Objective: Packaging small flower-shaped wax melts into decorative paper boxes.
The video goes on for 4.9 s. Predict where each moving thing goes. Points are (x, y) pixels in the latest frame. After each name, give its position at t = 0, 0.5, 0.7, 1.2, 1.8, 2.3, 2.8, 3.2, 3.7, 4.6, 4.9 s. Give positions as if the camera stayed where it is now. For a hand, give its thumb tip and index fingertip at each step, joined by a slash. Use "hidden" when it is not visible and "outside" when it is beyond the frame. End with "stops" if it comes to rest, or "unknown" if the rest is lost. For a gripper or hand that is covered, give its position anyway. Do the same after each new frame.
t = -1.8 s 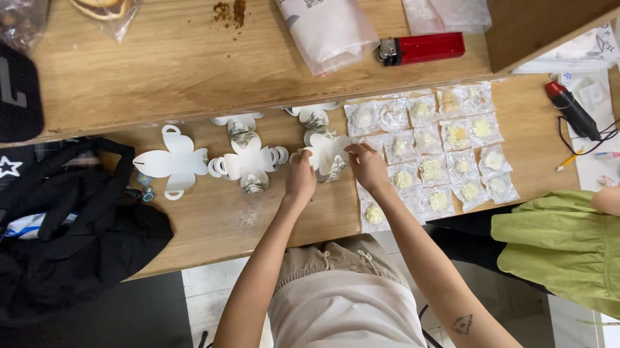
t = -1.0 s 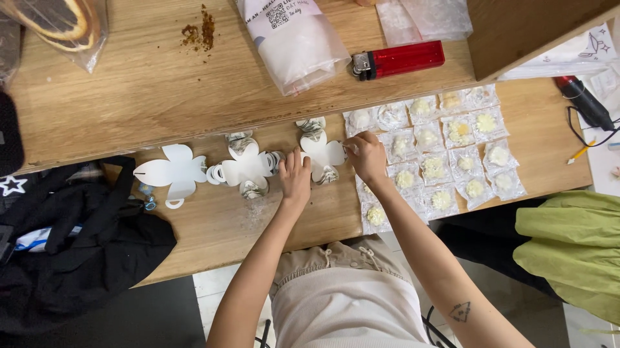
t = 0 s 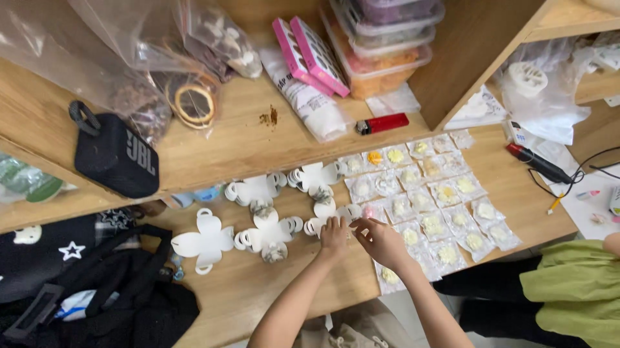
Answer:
left hand: (349, 245)/(343, 217) (340, 241)/(342, 232) (339, 246)/(343, 234) (344, 246)/(346, 239) (385, 228)/(384, 213) unknown
right hand: (357, 235)/(353, 227) (391, 259)/(385, 252) (407, 265)/(401, 259) (432, 283)/(424, 275) (455, 241)/(448, 223) unknown

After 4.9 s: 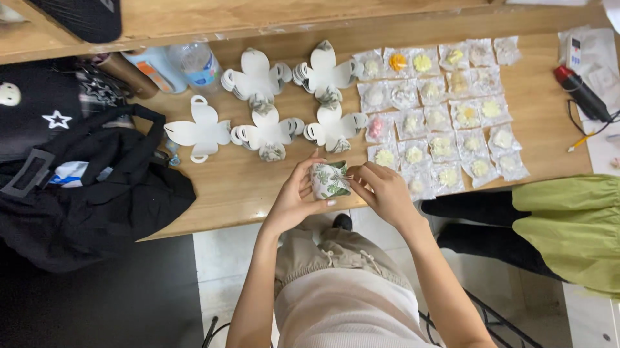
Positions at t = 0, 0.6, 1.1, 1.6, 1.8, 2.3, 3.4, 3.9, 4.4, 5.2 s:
green leaf-print paper box: (329, 180) (325, 186) (327, 183) (326, 187) (326, 185) (317, 180) (313, 175) (309, 173) (313, 181) (317, 177)
left hand: (329, 206)/(321, 161) (309, 187)/(305, 187) (321, 181)/(319, 181) (322, 181)/(320, 183) (326, 183)/(323, 184) (326, 182)/(322, 184) (328, 189)/(323, 185) (337, 214)/(333, 212) (344, 205)/(338, 206) (316, 177)/(313, 178)
right hand: (350, 184)/(353, 174) (331, 186)/(336, 182) (330, 187)/(337, 183) (336, 193)/(333, 186) (332, 189)/(334, 181) (326, 195)/(328, 178) (336, 175)/(325, 166) (313, 168)/(305, 168) (324, 178)/(323, 177) (329, 182)/(328, 180)

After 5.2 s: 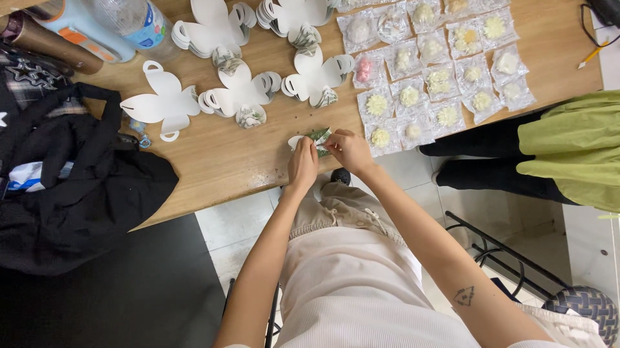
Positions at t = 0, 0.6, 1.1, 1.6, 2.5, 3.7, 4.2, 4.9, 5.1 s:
green leaf-print paper box: (315, 143) (317, 141) (315, 148) (315, 147) (324, 154) stops
green flower wax melt in clear wrapper: hidden hidden (316, 139) (316, 139) (314, 138) (338, 121) (506, 36) outside outside
left hand: (314, 143)/(311, 144) (310, 139)/(308, 141) (312, 167)/(307, 127) (314, 168)/(298, 125) (304, 116)/(315, 113) (312, 96)/(328, 98) (419, 75)/(407, 71) (403, 119)/(397, 117) (391, 129)/(383, 128)
right hand: (329, 147)/(328, 145) (333, 142)/(338, 139) (340, 145)/(335, 134) (333, 134)/(333, 130) (323, 131)/(337, 125) (355, 113)/(357, 112) (507, 46)/(509, 40) outside outside

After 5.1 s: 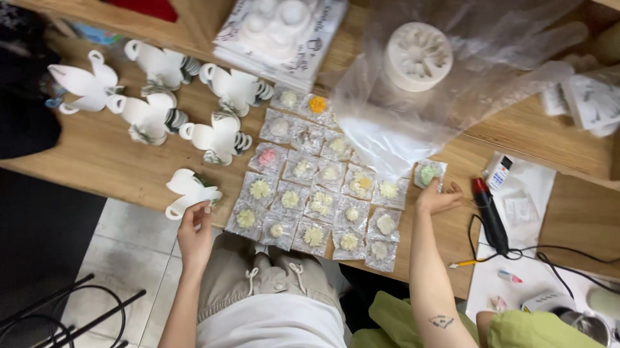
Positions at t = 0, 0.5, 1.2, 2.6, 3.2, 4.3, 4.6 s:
green leaf-print paper box: (192, 193) (190, 183) (200, 188) (224, 140) (230, 140) (246, 119) (246, 119)
left hand: (208, 210)/(209, 206) (172, 199)/(166, 189) (145, 172)/(160, 163) (185, 147)/(188, 131) (192, 157)/(192, 127) unknown
right hand: (436, 178)/(452, 185) (241, 202)/(242, 193) (190, 184)/(195, 169) (219, 132)/(221, 126) (232, 141)/(240, 124) unknown

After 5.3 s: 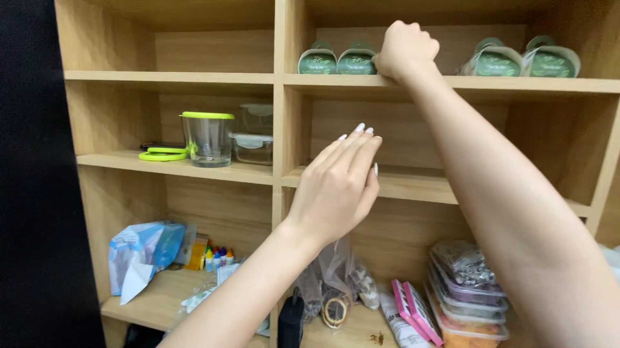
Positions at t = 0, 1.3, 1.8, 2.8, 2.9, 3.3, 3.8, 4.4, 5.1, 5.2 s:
green leaf-print paper box: (357, 63) outside outside outside outside outside outside outside outside outside
left hand: (371, 169)/(375, 138) outside outside outside outside outside outside outside outside outside
right hand: (374, 62)/(396, 49) outside outside outside outside outside outside outside outside outside

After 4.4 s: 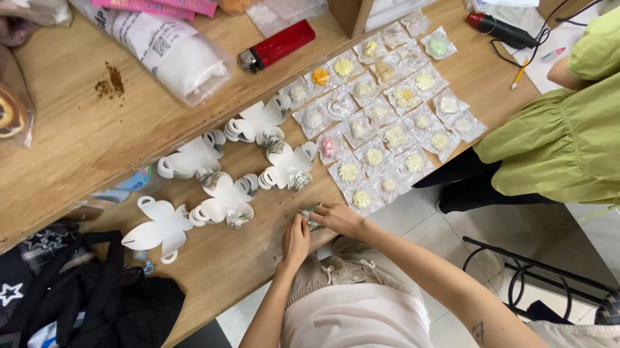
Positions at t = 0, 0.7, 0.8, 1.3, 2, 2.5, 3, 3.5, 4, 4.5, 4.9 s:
green leaf-print paper box: (311, 218) (300, 217) (300, 215) (307, 214) (305, 216) (298, 220) (296, 229) (301, 221) (304, 216) stops
left hand: (305, 220)/(303, 221) (313, 219)/(308, 219) (313, 218)/(309, 219) (304, 213)/(297, 216) (298, 214)/(286, 201) (299, 230)/(287, 195) (317, 242)/(313, 239) (306, 225)/(300, 221) (303, 217)/(300, 217) (305, 215)/(302, 215) (306, 225)/(295, 208)
right hand: (323, 223)/(315, 217) (314, 230)/(309, 211) (313, 227)/(312, 212) (321, 220)/(320, 206) (342, 222)/(337, 212) (319, 216)/(300, 212) (306, 223)/(307, 221) (314, 220)/(311, 216) (319, 220)/(317, 216) (318, 230)/(311, 209) (332, 216)/(328, 209)

